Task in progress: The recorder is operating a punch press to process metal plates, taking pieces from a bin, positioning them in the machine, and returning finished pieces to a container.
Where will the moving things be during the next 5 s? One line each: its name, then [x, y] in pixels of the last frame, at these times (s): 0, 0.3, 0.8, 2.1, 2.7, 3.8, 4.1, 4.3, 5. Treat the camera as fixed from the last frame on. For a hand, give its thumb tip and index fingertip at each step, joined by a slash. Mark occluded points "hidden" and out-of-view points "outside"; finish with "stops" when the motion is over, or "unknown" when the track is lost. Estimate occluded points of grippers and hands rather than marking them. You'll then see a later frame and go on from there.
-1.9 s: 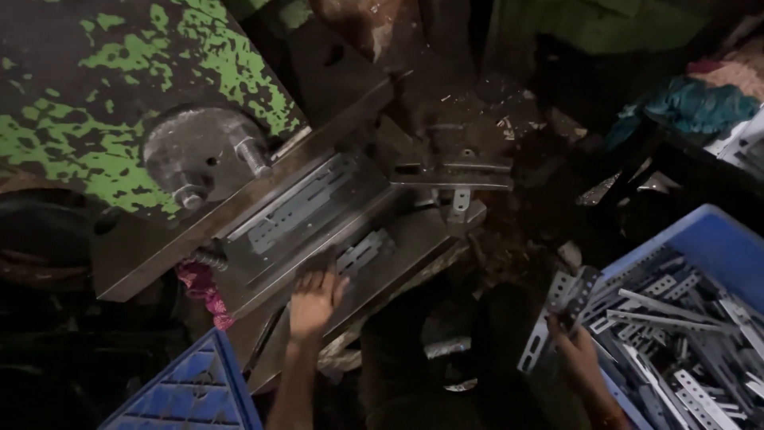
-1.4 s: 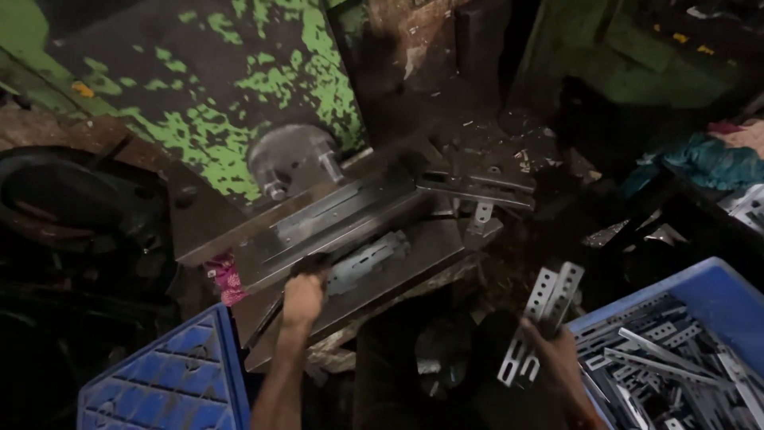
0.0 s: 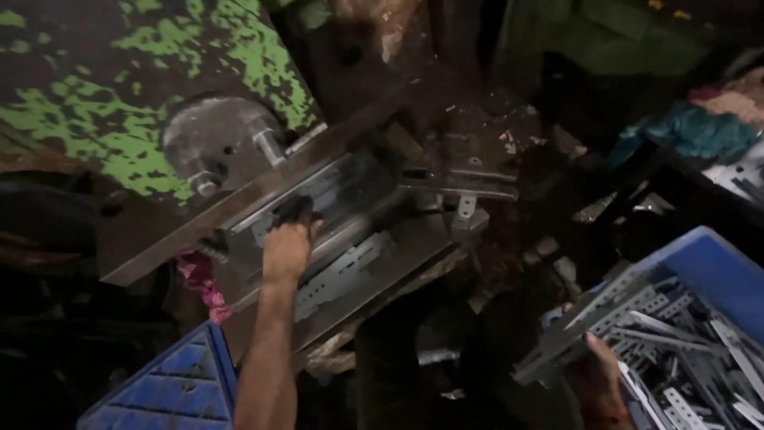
bunch of perforated metal brackets: [579, 325] [546, 335] [530, 283] [551, 321] [478, 326] [303, 267] [531, 327] [762, 403] hidden
slotted metal plate: [344, 274] [344, 274] [343, 261] [298, 208] [301, 209] hidden hidden hidden hidden
slotted metal plate: hidden hidden hidden [335, 277] [335, 277] [335, 277] [335, 277] [335, 277] [280, 280]
left hand: [318, 230]/[311, 218] [346, 292]/[333, 271] [307, 287]/[308, 289] [307, 229]/[303, 218] [339, 288]/[326, 277] [333, 292]/[323, 284] [313, 297]/[318, 290] [357, 295]/[361, 288] [281, 312]/[277, 283]
right hand: [575, 333]/[562, 308] [542, 339]/[520, 322] [493, 307]/[496, 289] [554, 355]/[569, 325] [506, 335]/[495, 305] [339, 268]/[332, 247] [563, 349]/[561, 326] outside/[740, 411] [451, 383]/[452, 355]

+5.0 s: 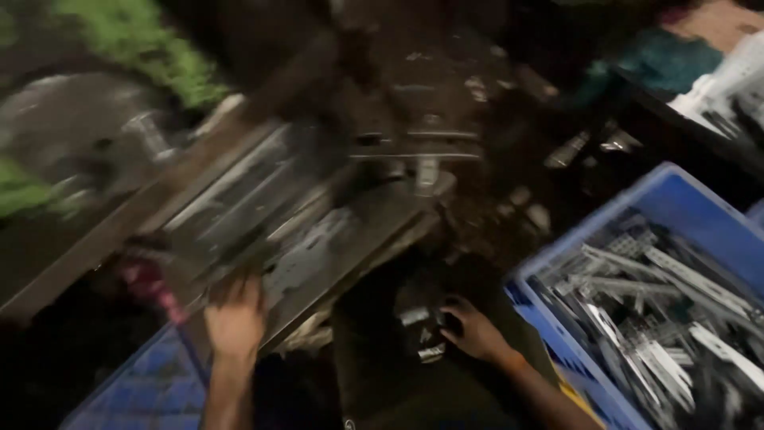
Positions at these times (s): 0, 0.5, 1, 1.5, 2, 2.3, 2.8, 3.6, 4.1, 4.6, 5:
slotted metal plate: [257, 257] [253, 191] [275, 125] [268, 151] [260, 177] [408, 218] [492, 280] [415, 229] [266, 220] [488, 278] [477, 279]
slotted metal plate: hidden [309, 254] [347, 190] [367, 187] [296, 247] [248, 200] [231, 186] [231, 186] hidden hidden hidden
slotted metal plate: hidden hidden hidden hidden hidden [314, 224] [314, 224] [299, 228] [295, 248] [253, 168] [248, 172]
left hand: [262, 290]/[254, 261] [275, 220]/[255, 199] [330, 216]/[333, 209] [349, 203]/[349, 197] [300, 272]/[301, 253] [252, 234]/[250, 212] [309, 239]/[290, 217] [293, 270]/[289, 250] [300, 278]/[303, 263] [253, 203]/[253, 190] [312, 257]/[286, 231]
right hand: [442, 334]/[441, 308] [450, 326]/[449, 308] [470, 279]/[474, 271] [470, 218]/[475, 204] [264, 220]/[255, 180] [411, 235]/[411, 223] [491, 272]/[479, 277] [410, 235]/[412, 214] [279, 207]/[265, 194] [495, 266]/[488, 266] [480, 268]/[462, 273]

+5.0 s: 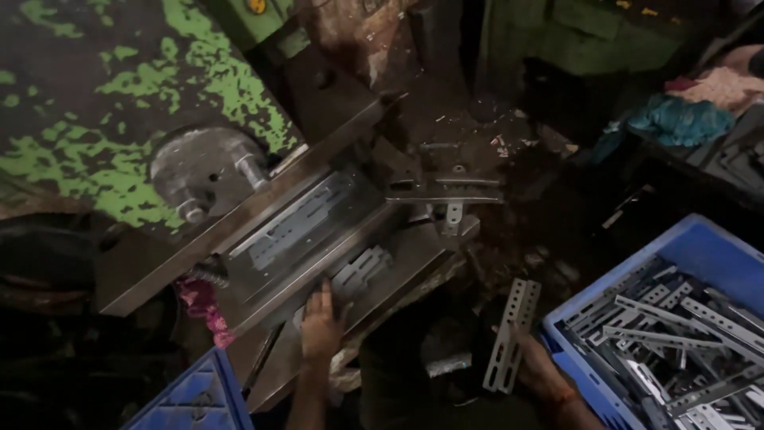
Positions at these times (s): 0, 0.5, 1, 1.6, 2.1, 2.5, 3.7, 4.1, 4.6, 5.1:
slotted metal plate: [511, 336] [522, 315] [326, 273] [520, 263] [532, 342] [525, 292] [488, 294] [530, 331] [489, 317] [353, 280]
slotted metal plate: [352, 279] [343, 269] [330, 294] [300, 231] [298, 225] [298, 225] hidden hidden hidden hidden
slotted metal plate: hidden hidden hidden [351, 280] [351, 280] [341, 277] [298, 236] [299, 224] [299, 224] hidden
left hand: [349, 303]/[327, 277] [324, 299]/[322, 281] [324, 313]/[328, 311] [298, 258]/[296, 240] [344, 298]/[327, 283] [314, 301]/[317, 288] [296, 256]/[294, 241] [349, 261]/[336, 246] [342, 288]/[330, 286] [337, 300]/[328, 283]
right hand: [513, 322]/[495, 327] [510, 313]/[507, 310] [353, 258]/[342, 245] [497, 293]/[493, 278] [529, 333]/[516, 331] [502, 310]/[511, 295] [506, 320]/[508, 295] [548, 361]/[548, 338] [519, 321]/[508, 298] [380, 278]/[381, 263]

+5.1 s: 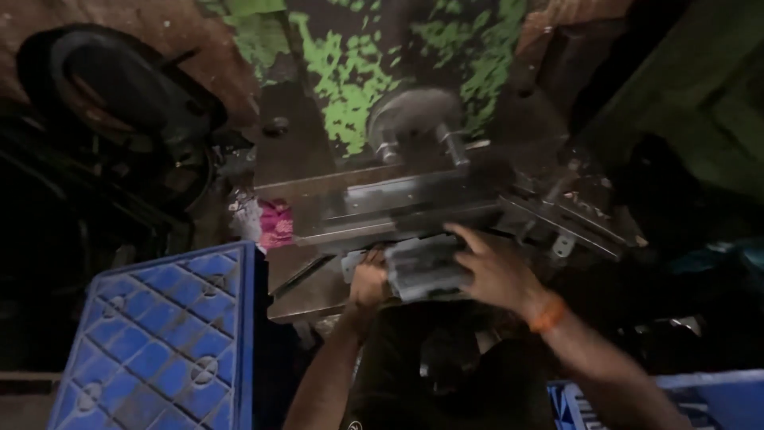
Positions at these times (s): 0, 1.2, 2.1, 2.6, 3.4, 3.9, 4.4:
slotted metal plate: [430, 268] outside outside outside hidden hidden hidden
slotted metal plate: [423, 254] [423, 254] [423, 254] [423, 254] [397, 255] [387, 165] [374, 169]
slotted metal plate: hidden hidden hidden hidden hidden [387, 255] [396, 242]
right hand: [456, 279]/[461, 267] outside outside outside [526, 375]/[552, 362] [490, 375]/[504, 359] [489, 372]/[499, 357]

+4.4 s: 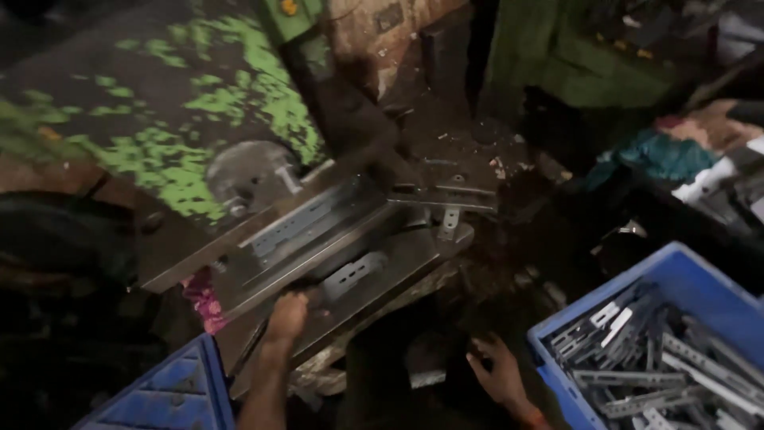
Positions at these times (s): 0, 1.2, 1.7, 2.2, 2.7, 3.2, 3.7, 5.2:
slotted metal plate: [298, 225] [469, 282] [499, 356] [495, 354] [345, 285] [359, 278] [490, 348] [319, 270]
slotted metal plate: [346, 278] [301, 233] [301, 239] [301, 239] hidden hidden hidden hidden
slotted metal plate: hidden [345, 286] [345, 286] [338, 288] [338, 308] [305, 277] [299, 222] hidden
slotted metal plate: hidden hidden hidden hidden hidden hidden [345, 284] [322, 297]
left hand: [314, 300]/[314, 303] [298, 257]/[299, 240] unknown
right hand: [469, 355]/[474, 338] [470, 292]/[461, 285] [499, 345]/[493, 355] [488, 343]/[487, 355] [374, 276]/[359, 258] [382, 280]/[379, 265] [490, 335]/[475, 339] [339, 266]/[332, 256]

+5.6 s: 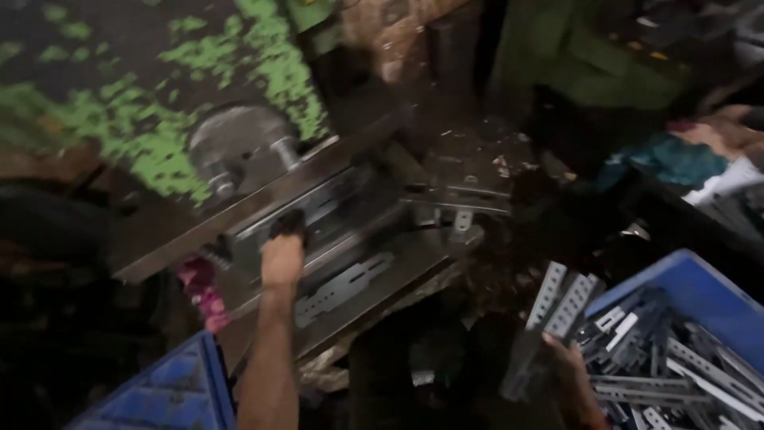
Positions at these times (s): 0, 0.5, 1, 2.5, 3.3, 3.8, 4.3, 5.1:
slotted metal plate: [552, 325] [522, 342] [450, 288] [525, 350] [380, 292] [292, 253] [529, 293] outside
slotted metal plate: [344, 287] [344, 287] [331, 273] [306, 229] [306, 229] [293, 219] hidden hidden
slotted metal plate: hidden hidden hidden [354, 282] [354, 282] [354, 282] [354, 282] [324, 291]
left hand: [300, 242]/[302, 221] [342, 295]/[325, 273] [320, 304]/[317, 287] [350, 290]/[344, 277] [336, 297]/[326, 288] [331, 298]/[324, 291] [304, 310]/[299, 319] [293, 323]/[281, 327]
right hand: [545, 334]/[537, 323] [524, 340]/[510, 329] [465, 293]/[473, 273] [537, 374]/[531, 344] [412, 299]/[406, 277] [341, 259]/[324, 241] [547, 343]/[544, 315] outside/[596, 428]

